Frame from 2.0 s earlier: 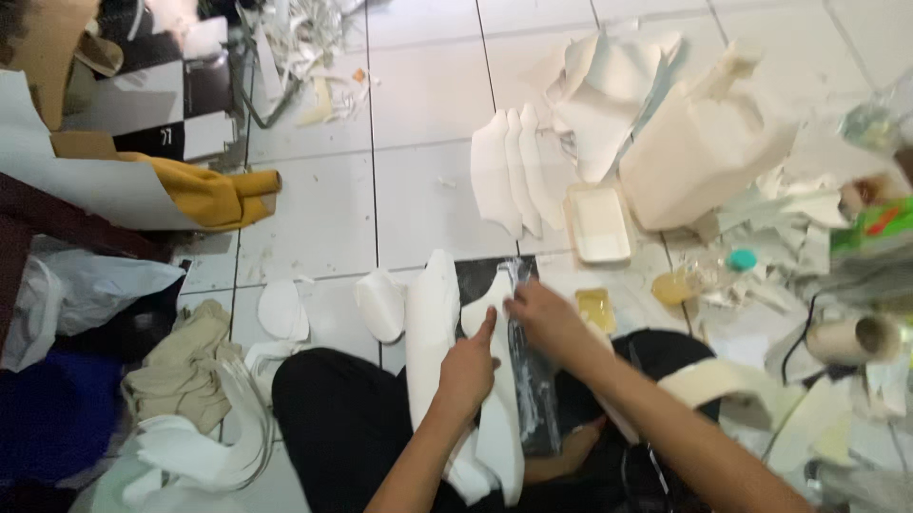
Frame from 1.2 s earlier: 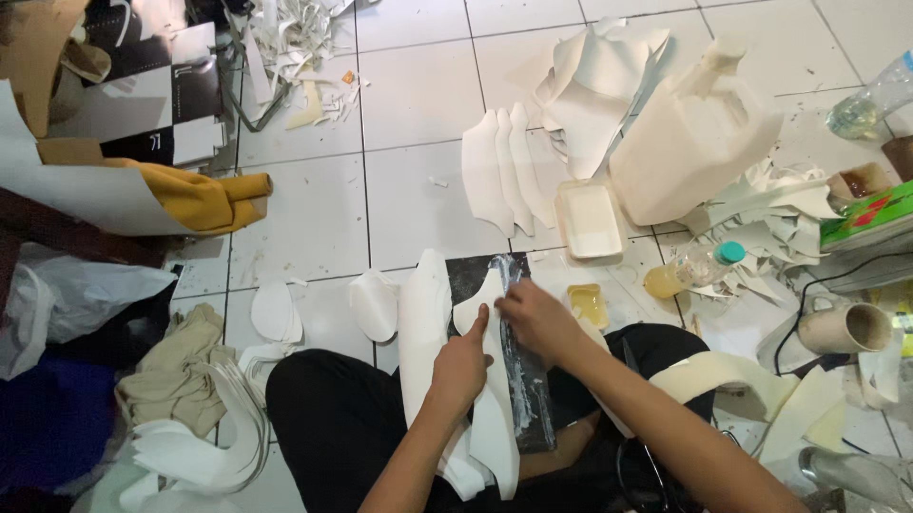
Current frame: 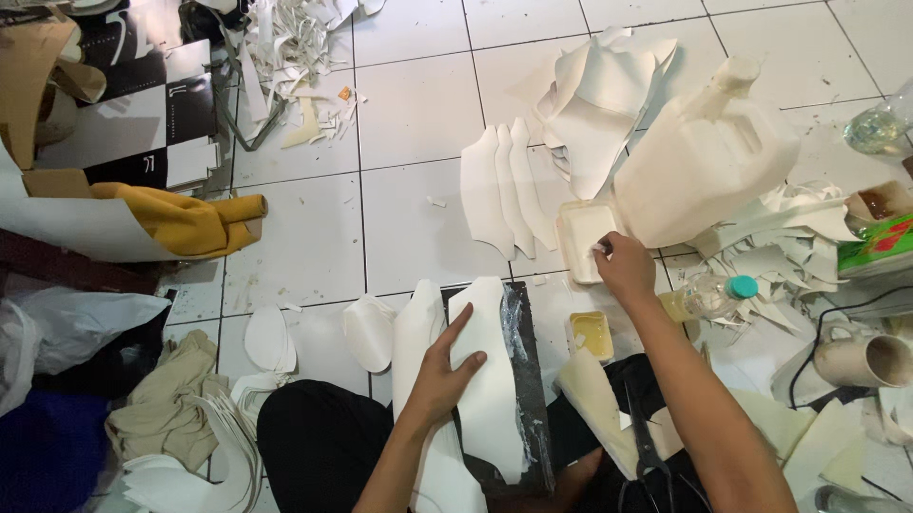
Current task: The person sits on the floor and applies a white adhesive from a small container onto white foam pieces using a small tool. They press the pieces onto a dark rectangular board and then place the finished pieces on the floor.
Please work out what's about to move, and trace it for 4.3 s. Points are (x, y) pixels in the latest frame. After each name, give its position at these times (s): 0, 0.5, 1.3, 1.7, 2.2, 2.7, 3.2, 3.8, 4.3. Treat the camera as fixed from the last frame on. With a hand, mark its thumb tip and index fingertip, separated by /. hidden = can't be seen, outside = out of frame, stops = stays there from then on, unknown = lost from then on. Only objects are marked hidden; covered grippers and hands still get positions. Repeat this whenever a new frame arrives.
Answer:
small white glue applicator: (599, 249) (606, 274) (497, 311) (487, 331) (494, 393) (496, 388) (586, 279) (600, 262) (507, 360)
left hand: (483, 356)/(469, 307) (483, 357)/(459, 293) (468, 408)/(470, 360) (473, 403)/(470, 366) (478, 422)/(467, 373) (479, 427)/(468, 373) (474, 405)/(472, 373) (462, 424)/(474, 381) (478, 440)/(467, 385)
right hand: (599, 252)/(602, 253) (605, 280)/(609, 272) (493, 316)/(498, 304) (481, 331)/(482, 323) (494, 393)/(489, 386) (501, 400)/(499, 397) (579, 291)/(583, 274) (600, 266)/(603, 263) (513, 369)/(512, 348)

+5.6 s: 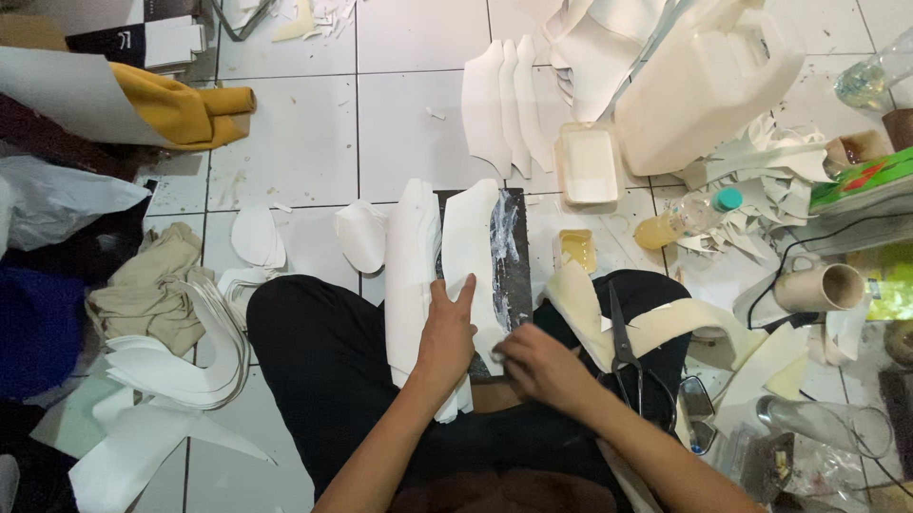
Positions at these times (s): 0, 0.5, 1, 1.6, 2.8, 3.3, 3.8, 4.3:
white curved foam piece: (471, 274) (462, 256) (462, 255) (463, 257) (464, 237) outside (461, 84) (473, 106)
small white glue applicator: (499, 355) (501, 297) (498, 308) (493, 304) (557, 318) (575, 317) (594, 359) (599, 314)
left hand: (469, 326)/(466, 279) (467, 307)/(459, 271) (466, 312)/(459, 273) (468, 313)/(460, 271) (473, 277)/(469, 246) outside (465, 118)/(455, 112) (476, 140)/(467, 128)
right hand: (504, 361)/(498, 354) (496, 307)/(496, 288) (497, 321)/(492, 310) (498, 319)/(493, 311) (556, 327)/(551, 317) (579, 323)/(577, 310) (588, 359)/(585, 347) (603, 319)/(602, 306)

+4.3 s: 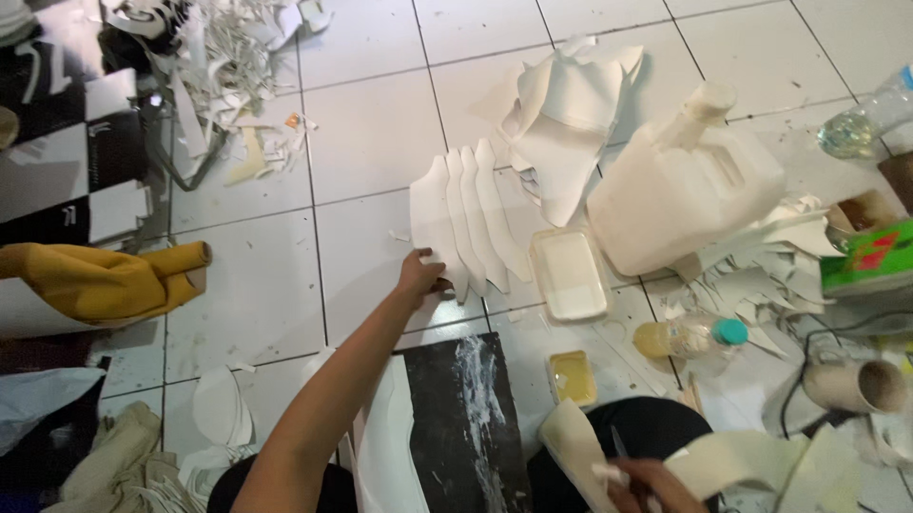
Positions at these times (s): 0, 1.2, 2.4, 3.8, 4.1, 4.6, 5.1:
white curved foam piece: hidden (399, 485) outside (443, 498) stops
small white glue applicator: (608, 472) (579, 307) (583, 308) (448, 379) (450, 380) (449, 394) (444, 365)
stack of white foam pieces: (388, 449) (400, 475) (385, 468) stops
left hand: (440, 268)/(430, 253) (377, 446)/(339, 440) (443, 486)/(394, 454) (438, 479)/(436, 422) stops
right hand: (613, 479)/(609, 458) (579, 310)/(580, 294) (580, 312)/(583, 306) (450, 387)/(443, 374) (450, 389)/(446, 375) (451, 406)/(448, 393) (451, 371)/(447, 360)

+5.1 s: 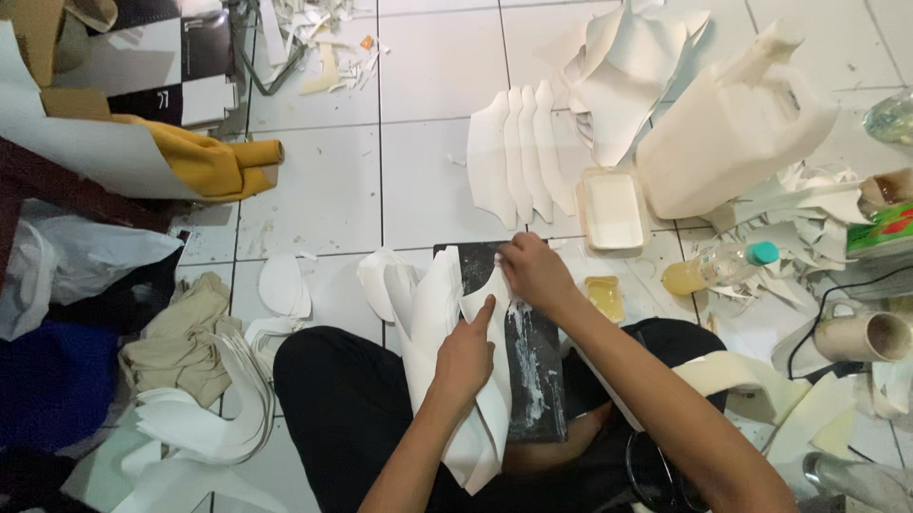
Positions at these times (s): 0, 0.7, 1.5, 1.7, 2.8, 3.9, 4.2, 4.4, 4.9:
white curved foam piece: (491, 363) (490, 364) (493, 304) (491, 305) (490, 325) (492, 337) stops
small white glue applicator: (499, 258) (502, 308) (613, 219) (619, 218) (517, 259) (505, 301) (505, 354) (508, 322) (507, 374)
left hand: (488, 343)/(490, 299) (488, 343)/(490, 298) (503, 312)/(479, 247) (508, 340)/(495, 304) (491, 355)/(479, 318) (488, 372)/(479, 326) stops
right hand: (505, 263)/(502, 255) (508, 311)/(505, 304) (613, 222)/(615, 221) (617, 223)/(623, 211) (513, 268)/(515, 257) (509, 314)/(503, 302) (512, 357)/(511, 357) (508, 345)/(505, 340) (511, 384)/(505, 376)

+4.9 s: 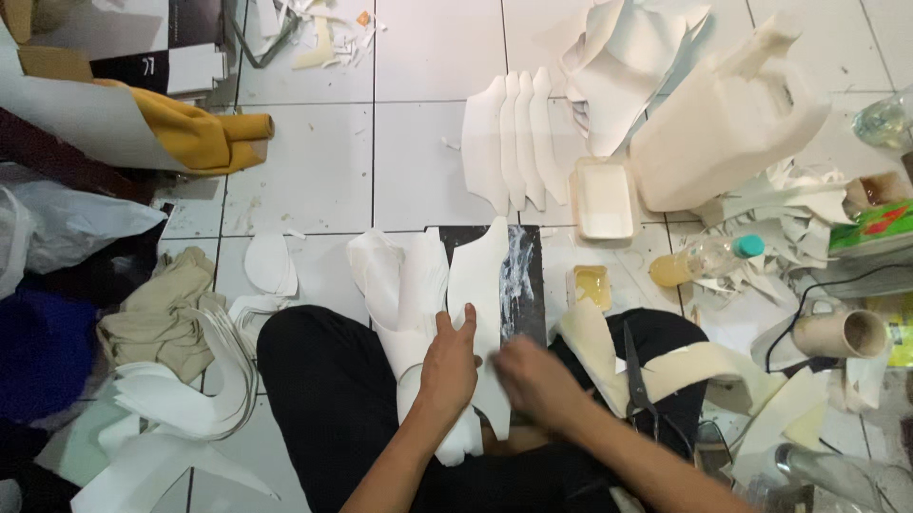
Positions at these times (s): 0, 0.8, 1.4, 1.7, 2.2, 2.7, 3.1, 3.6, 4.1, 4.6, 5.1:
white curved foam piece: (479, 325) (481, 329) (471, 272) (469, 269) (464, 288) (461, 290) (462, 294) (456, 287) stops
small white glue applicator: (494, 359) (511, 348) (603, 213) (607, 223) (557, 246) (478, 285) (474, 317) (494, 307) (485, 314) (491, 311) (488, 367)
left hand: (471, 359)/(469, 307) (472, 360)/(474, 309) (469, 286)/(457, 242) (472, 296)/(468, 269) (466, 333)/(461, 297) (464, 351)/(455, 306) (464, 354)/(455, 304) (469, 335)/(449, 294) stops
right hand: (497, 369)/(492, 361) (517, 348)/(517, 341) (598, 218)/(603, 213) (602, 227)/(611, 218) (555, 252)/(559, 238) (477, 296)/(474, 291) (482, 327)/(475, 325) (497, 312)/(491, 298) (489, 332)/(485, 324) (490, 324)/(490, 317) (494, 372)/(489, 368)

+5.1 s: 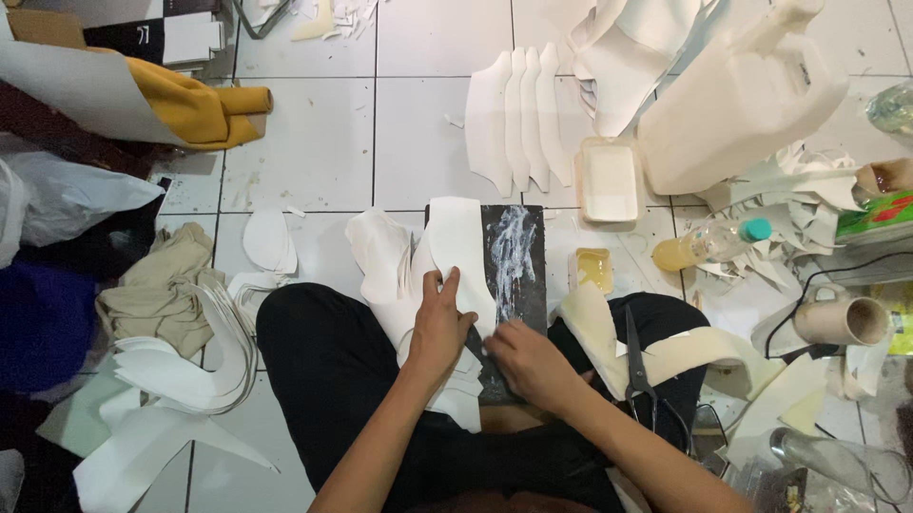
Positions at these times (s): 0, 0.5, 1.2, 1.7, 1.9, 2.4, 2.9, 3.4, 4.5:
white curved foam piece: (461, 262) (461, 259) (460, 265) (462, 265) (462, 268) (442, 131) outside (481, 95) (476, 120)
small white glue applicator: (488, 346) (489, 340) (491, 298) (492, 329) (491, 360) (582, 344) (580, 349) (597, 365) (618, 197)
left hand: (471, 315)/(453, 271) (472, 316)/(454, 271) (473, 315)/(456, 271) (475, 315)/(456, 271) (473, 316)/(457, 271) (431, 124)/(406, 93) (481, 8)/outside (474, 142)/(460, 129) (412, 280)/(385, 300)
right hand: (494, 350)/(489, 347) (495, 346)/(489, 340) (493, 307)/(493, 304) (497, 340)/(490, 330) (499, 357)/(495, 347) (584, 350)/(584, 338) (579, 356)/(577, 346) (595, 371)/(594, 361) (611, 199)/(627, 186)

